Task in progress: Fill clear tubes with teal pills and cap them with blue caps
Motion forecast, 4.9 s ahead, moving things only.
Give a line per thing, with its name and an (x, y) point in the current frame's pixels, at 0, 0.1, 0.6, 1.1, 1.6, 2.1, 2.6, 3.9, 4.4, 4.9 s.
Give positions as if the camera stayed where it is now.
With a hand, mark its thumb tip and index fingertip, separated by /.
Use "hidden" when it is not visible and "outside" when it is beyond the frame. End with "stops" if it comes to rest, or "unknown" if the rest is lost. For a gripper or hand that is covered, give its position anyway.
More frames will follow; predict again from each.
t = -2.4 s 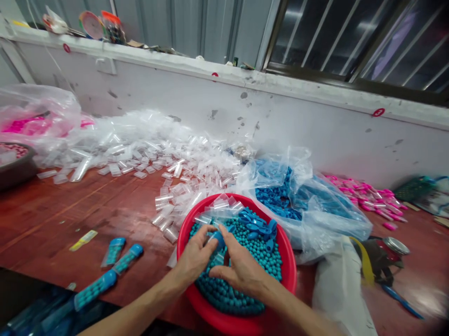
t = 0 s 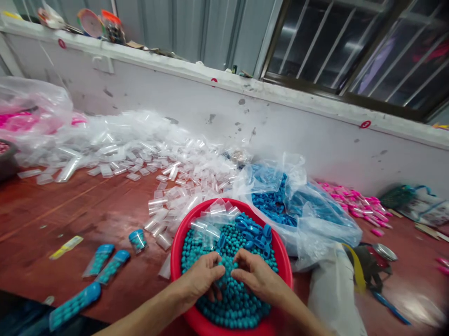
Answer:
clear tube of teal pills: (224, 271) (224, 269) (219, 258) (221, 257) (223, 260) (223, 259) (218, 260) (223, 263) (198, 254) (136, 235)
clear tube of teal pills: hidden hidden hidden hidden hidden hidden hidden hidden (216, 261) (200, 265)
blue cap: hidden hidden (227, 234) (227, 246) (226, 250) (225, 250) (221, 252) (224, 254) (198, 242) (136, 229)
left hand: (231, 266)/(225, 268) (229, 263)/(223, 266) (224, 252)/(221, 254) (225, 255)/(224, 254) (226, 261)/(227, 247) (226, 260)/(224, 243) (223, 259)/(223, 244) (228, 260)/(230, 253) (198, 244)/(200, 235) (198, 252)/(206, 244)
right hand: (234, 271)/(233, 272) (236, 269)/(238, 276) (220, 239)/(222, 238) (230, 251)/(223, 241) (231, 251)/(225, 250) (230, 249)/(224, 248) (227, 256)/(219, 256) (216, 286)/(223, 249) (222, 266)/(222, 237) (218, 270)/(211, 251)

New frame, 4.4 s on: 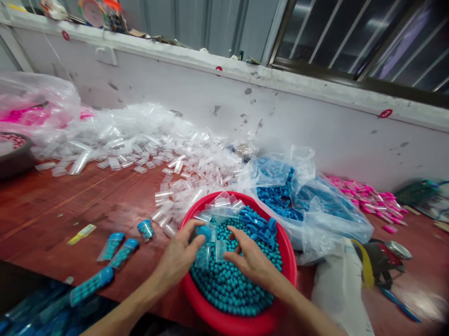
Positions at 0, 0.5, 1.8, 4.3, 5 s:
clear tube of teal pills: (203, 245) (142, 225) stops
clear tube of teal pills: (220, 251) (205, 254) (221, 252) (216, 245) (138, 223)
blue cap: (203, 232) (142, 218) stops
left hand: (202, 235)/(204, 226) (203, 243)/(210, 235) (232, 248)/(227, 252) unknown
right hand: (226, 257)/(226, 229) (222, 260)/(215, 241) (247, 255)/(240, 254) (221, 254)/(219, 234) (210, 264)/(209, 250)

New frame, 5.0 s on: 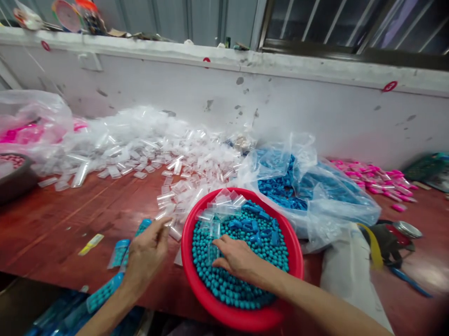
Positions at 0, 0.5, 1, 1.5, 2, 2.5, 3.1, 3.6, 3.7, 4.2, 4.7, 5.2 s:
clear tube of teal pills: (142, 230) (153, 244) stops
clear tube of teal pills: (215, 250) (215, 244) (219, 237) (227, 244) (234, 259) (241, 260) (238, 261) (235, 257) (232, 256) (239, 253) (235, 253) (230, 248)
left hand: (169, 229)/(171, 218) (214, 237)/(220, 235) (214, 235)/(218, 235) (232, 245)/(229, 242) (235, 264)/(239, 261) (242, 274)/(243, 270) (242, 251)/(246, 252) (239, 260)/(236, 260) (236, 257)/(232, 259) (244, 256)/(242, 256) (239, 246)/(235, 246) (234, 239)/(230, 241)
right hand: (216, 263)/(214, 249) (218, 262)/(220, 248) (227, 273)/(228, 264) (235, 230)/(235, 240) (248, 235)/(248, 236) (253, 245)/(254, 243) (244, 271)/(235, 259) (245, 254)/(243, 255) (250, 252)/(245, 251) (246, 239)/(241, 240) (245, 226)/(240, 229) (251, 250)/(240, 237)

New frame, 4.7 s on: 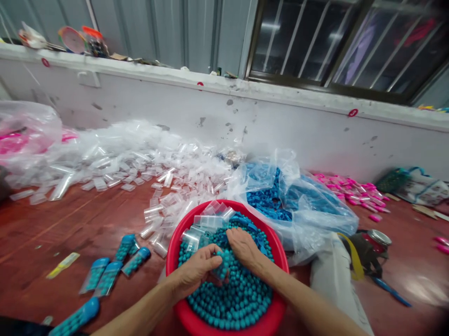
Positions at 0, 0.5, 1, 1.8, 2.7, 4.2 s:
clear tube of teal pills: (221, 265) (218, 261) (217, 259) (217, 264) (211, 263) (140, 272)
blue cap: hidden (225, 252) (220, 250) (220, 255) (212, 256) (151, 266)
left hand: (226, 258)/(222, 258) (221, 251)/(217, 254) (223, 256)/(221, 248) (223, 259)/(222, 250) (214, 260)/(216, 251) (207, 270)/(216, 254)
right hand: (233, 238)/(229, 241) (239, 263)/(228, 250) (227, 250)/(223, 257) (230, 250)/(227, 238) (208, 305)/(214, 242) (220, 275)/(214, 264)

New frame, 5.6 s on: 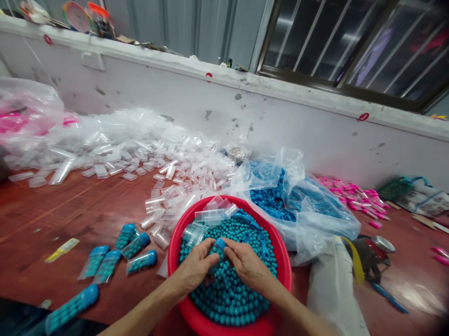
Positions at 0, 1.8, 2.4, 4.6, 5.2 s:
clear tube of teal pills: (216, 255) (213, 249) (211, 252) (132, 247) (132, 247)
clear tube of teal pills: hidden hidden hidden (164, 243) (209, 264)
left hand: (224, 255)/(224, 250) (216, 251)/(218, 231) (214, 252)/(217, 247) (173, 238)/(177, 239) (208, 271)/(218, 261)
right hand: (225, 248)/(219, 256) (204, 294)/(216, 233) (202, 280)/(209, 242) (218, 298)/(209, 269) (224, 282)/(213, 264)

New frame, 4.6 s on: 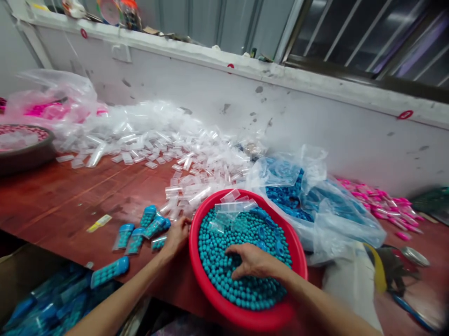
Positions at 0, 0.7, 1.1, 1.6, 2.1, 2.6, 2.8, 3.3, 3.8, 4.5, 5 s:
clear tube of teal pills: (184, 227) (227, 251) (241, 251) (236, 256) (232, 248) (233, 242) (234, 242) (232, 244) (234, 244) stops
blue cap: hidden hidden hidden (269, 229) (247, 232) (242, 232) (241, 236) (236, 236) stops
left hand: (192, 224)/(195, 225) (227, 256)/(236, 249) (244, 260)/(251, 255) (247, 250)/(241, 249) (244, 245)/(239, 245) (243, 242)/(240, 233) (244, 244)/(241, 234) (243, 240)/(239, 232) (242, 243)/(239, 227) (244, 244)/(239, 227) (241, 244)/(238, 234)
right hand: (233, 282)/(224, 255) (241, 268)/(230, 251) (245, 247)/(236, 243) (269, 233)/(266, 235) (249, 236)/(246, 234) (246, 239)/(240, 228) (248, 242)/(240, 233) (244, 244)/(234, 239) (248, 242)/(242, 237) (245, 243)/(241, 240) (247, 242)/(247, 234)

